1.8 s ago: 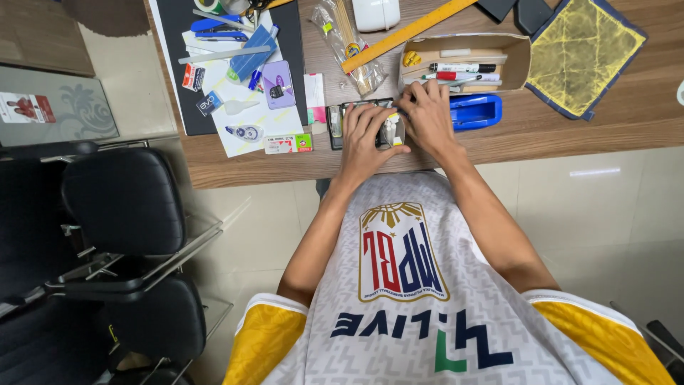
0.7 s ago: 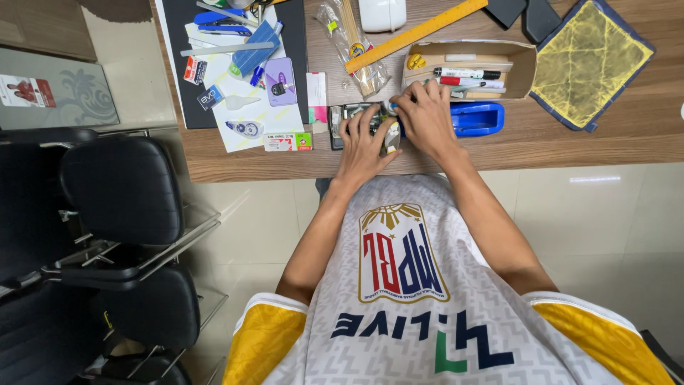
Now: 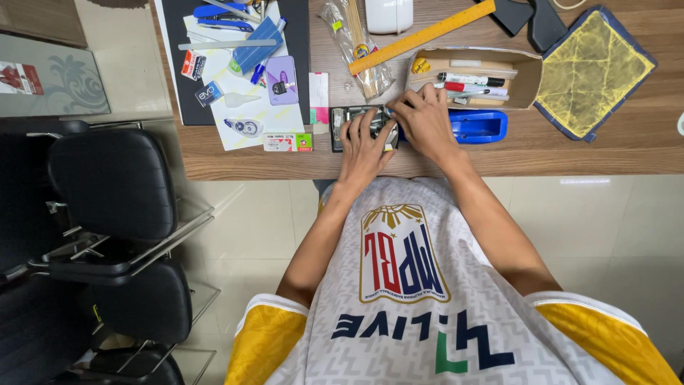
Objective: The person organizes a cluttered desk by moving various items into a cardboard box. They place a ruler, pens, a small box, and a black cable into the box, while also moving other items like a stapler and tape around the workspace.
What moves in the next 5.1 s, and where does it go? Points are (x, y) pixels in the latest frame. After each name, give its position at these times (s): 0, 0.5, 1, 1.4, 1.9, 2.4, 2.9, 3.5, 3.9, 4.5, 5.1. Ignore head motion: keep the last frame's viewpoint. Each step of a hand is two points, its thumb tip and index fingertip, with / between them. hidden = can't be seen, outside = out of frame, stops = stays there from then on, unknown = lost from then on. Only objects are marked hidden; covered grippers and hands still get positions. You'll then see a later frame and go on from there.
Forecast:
black binder clip: (279, 88) (279, 88) (279, 88) (279, 88) (279, 88) (290, 105) (287, 103) (339, 146) (355, 149) hidden hidden
small blue-capped glue bottle: (390, 111) (395, 125) stops
left hand: (393, 151)/(393, 121) (399, 157)/(388, 120) (378, 153)/(376, 104) (381, 159)/(379, 106) (318, 140)/(311, 123) (290, 134)/(286, 120) (290, 131)/(289, 118) (341, 154)/(340, 143) (352, 152)/(351, 148) (353, 151)/(343, 151) (304, 143)/(302, 137)
right hand: (394, 115)/(388, 105) (413, 109)/(400, 93) (404, 123)/(395, 102) (405, 118)/(398, 97) (319, 119)/(315, 108) (295, 112)/(296, 104) (296, 108)/(292, 102) (346, 149)/(349, 144) (365, 147)/(363, 136) (372, 145)/(369, 137) (312, 141)/(310, 128)

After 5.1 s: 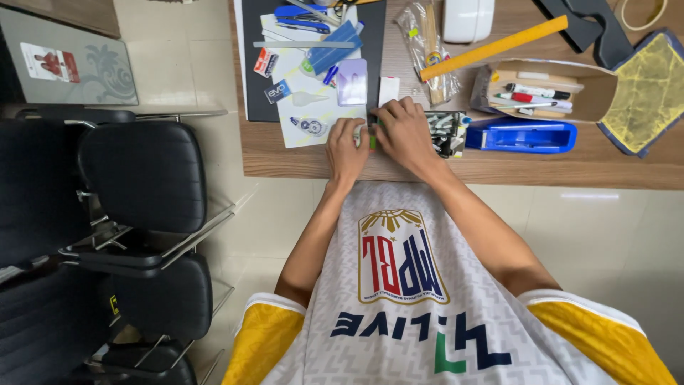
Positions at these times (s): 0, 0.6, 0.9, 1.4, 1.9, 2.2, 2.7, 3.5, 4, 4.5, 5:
small clear squeeze bottle: (306, 98) (306, 98) (307, 101) (368, 120) (423, 132) (434, 138) (515, 104) hidden hidden hidden hidden
small green-capped tube: (307, 67) (307, 67) (307, 67) (307, 67) (307, 67) (307, 67) (307, 67) (307, 67) (307, 67) (297, 105) (314, 110)
blue-capped marker pen: (332, 71) (332, 71) (332, 71) (332, 71) (332, 71) (332, 71) (332, 71) (332, 71) (332, 71) (341, 87) (344, 70)
left hand: (364, 129)/(362, 123) (304, 120)/(294, 100) (303, 112)/(299, 96) (363, 127)/(365, 113) (414, 143)/(418, 129) (424, 147)/(425, 134) (464, 130)/(468, 118) (399, 108)/(397, 99) (319, 123)/(308, 98) (319, 122)/(310, 98) (317, 119)/(316, 104)
right hand: (376, 127)/(375, 113) (315, 110)/(318, 99) (309, 108)/(314, 102) (371, 119)/(378, 113) (423, 133)/(432, 128) (430, 142)/(440, 134) (511, 108)/(517, 96) (426, 102)/(423, 95) (329, 123)/(334, 109) (327, 119)/(331, 114) (316, 116)/(323, 109)

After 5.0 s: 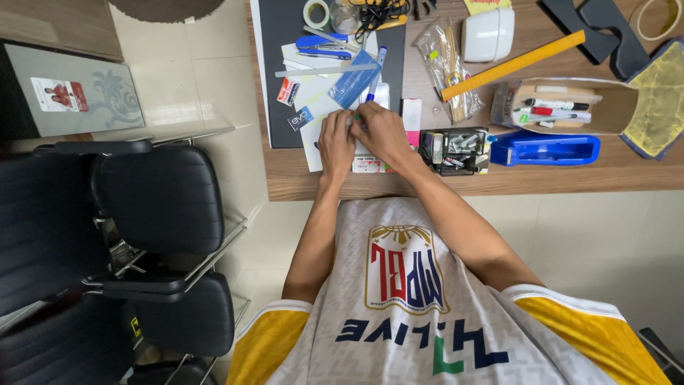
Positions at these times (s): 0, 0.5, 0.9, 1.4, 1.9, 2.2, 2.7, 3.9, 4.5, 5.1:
purple rectangular tin: (381, 96) (381, 96) (381, 96) (381, 96) (381, 96) (381, 96) (381, 96) (381, 96) (394, 87) (394, 81)
small green-capped tube: (354, 118) (376, 125) (434, 123) (565, 98) (609, 91) (608, 94) (591, 101) hidden hidden hidden
blue-capped marker pen: (377, 75) (393, 63) stops
left hand: (351, 126)/(350, 111) (367, 133)/(366, 116) (419, 127)/(419, 112) (543, 102)/(545, 82) (570, 97)/(579, 82) (566, 98)/(573, 88) (543, 100)/(552, 87) (528, 113)/(530, 106) (407, 105)/(380, 81) (389, 95)/(376, 74)
right hand: (354, 124)/(360, 116) (371, 133)/(378, 122) (432, 125)/(435, 114) (559, 92)/(566, 84) (586, 96)/(594, 89) (592, 93)/(598, 86) (580, 86)/(577, 74) (542, 100)/(537, 88) (407, 84)/(417, 51) (395, 80)/(403, 57)

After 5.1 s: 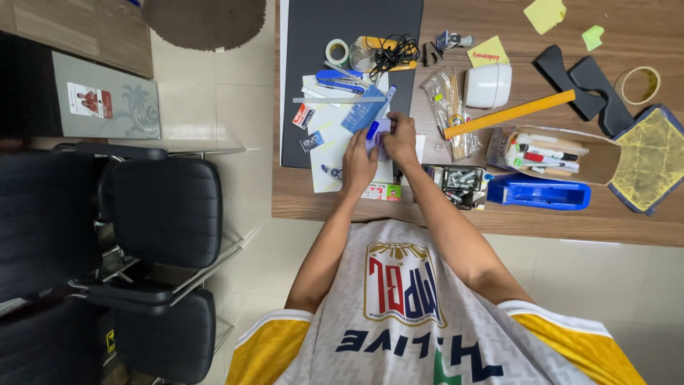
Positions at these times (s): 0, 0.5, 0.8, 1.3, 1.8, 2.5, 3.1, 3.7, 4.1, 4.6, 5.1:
purple rectangular tin: (383, 134) (405, 129) (405, 134) (455, 146) (585, 153) (555, 142) (578, 149) stops
black cable: (393, 52) (393, 52) (393, 52) (393, 52) (393, 52) (393, 52) (393, 52) (406, 58) (421, 68) (461, 91) (491, 119)
left hand: (375, 147)/(365, 127) (371, 136)/(364, 124) (392, 135)/(393, 122) (438, 137)/(443, 125) (572, 152)/(574, 129) (554, 159)/(545, 141) (535, 147)/(537, 125) (408, 104)/(387, 78) (412, 102)/(391, 74) (459, 90)/(431, 62) (475, 104)/(479, 115)
right hand: (384, 133)/(392, 113) (413, 127)/(424, 102) (420, 131)/(429, 109) (474, 149)/(479, 126) (591, 155)/(605, 139) (568, 142)/(576, 127) (578, 126)/(575, 117) (418, 73)/(421, 29) (434, 66)/(433, 52) (479, 102)/(485, 79) (542, 113)/(535, 91)

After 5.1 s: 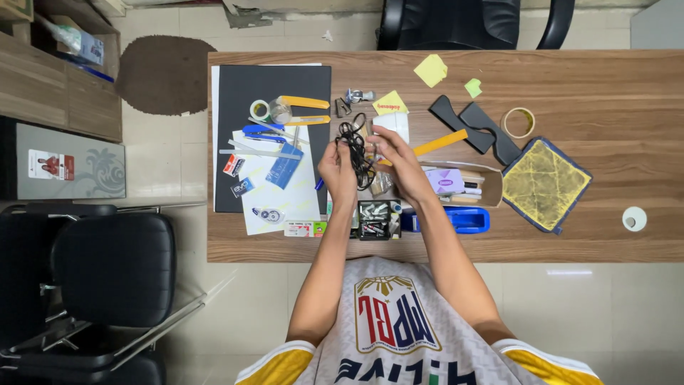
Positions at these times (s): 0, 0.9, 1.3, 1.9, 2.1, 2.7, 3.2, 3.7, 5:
black cable: (356, 153) (407, 131) (409, 140) (388, 139) (358, 138) (344, 142) (362, 138) (402, 148) (361, 136)
left hand: (344, 142)/(352, 151) (345, 140)/(352, 125) (340, 135)/(327, 125) (379, 144)/(376, 136) (343, 133)/(348, 134) (344, 139)/(331, 124) (384, 151)/(371, 121) (382, 176)/(381, 119) (329, 125)/(347, 112)
right hand: (380, 145)/(377, 130) (415, 126)/(414, 120) (417, 135)/(402, 125) (394, 140)/(397, 130) (398, 141)/(390, 134) (408, 163)/(409, 126) (382, 159)/(377, 151) (438, 122)/(434, 129) (395, 142)/(410, 99)

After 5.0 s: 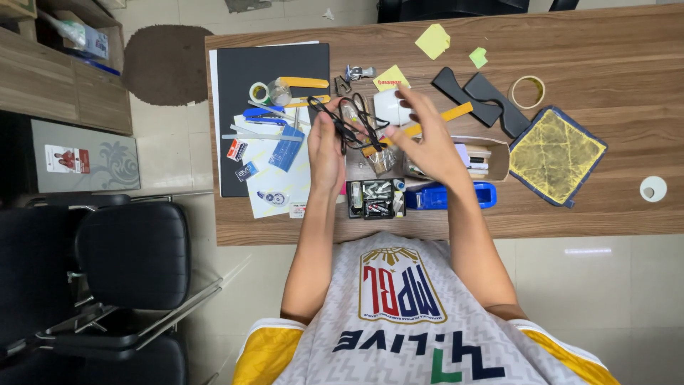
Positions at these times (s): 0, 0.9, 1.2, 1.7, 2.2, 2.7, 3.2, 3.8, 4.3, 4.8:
black cable: (356, 124) (397, 117) (414, 112) (386, 106) (364, 123) (409, 124) (405, 108) (394, 119) (382, 136) (361, 108)
left hand: (322, 114)/(341, 100) (316, 122)/(303, 107) (288, 122)/(284, 110) (308, 106)/(329, 130) (313, 105)/(367, 118) (296, 117)/(301, 113) (342, 129)/(345, 120) (372, 138)/(333, 119) (357, 111)/(360, 114) (328, 111)/(361, 105)
right hand: (390, 128)/(404, 82) (481, 69)/(473, 78) (505, 65)/(508, 57) (447, 83)/(448, 68) (372, 144)/(364, 116) (478, 66)/(478, 78) (473, 69)/(468, 63) (460, 87)/(453, 74) (449, 98)/(430, 87) (416, 117)/(404, 102)

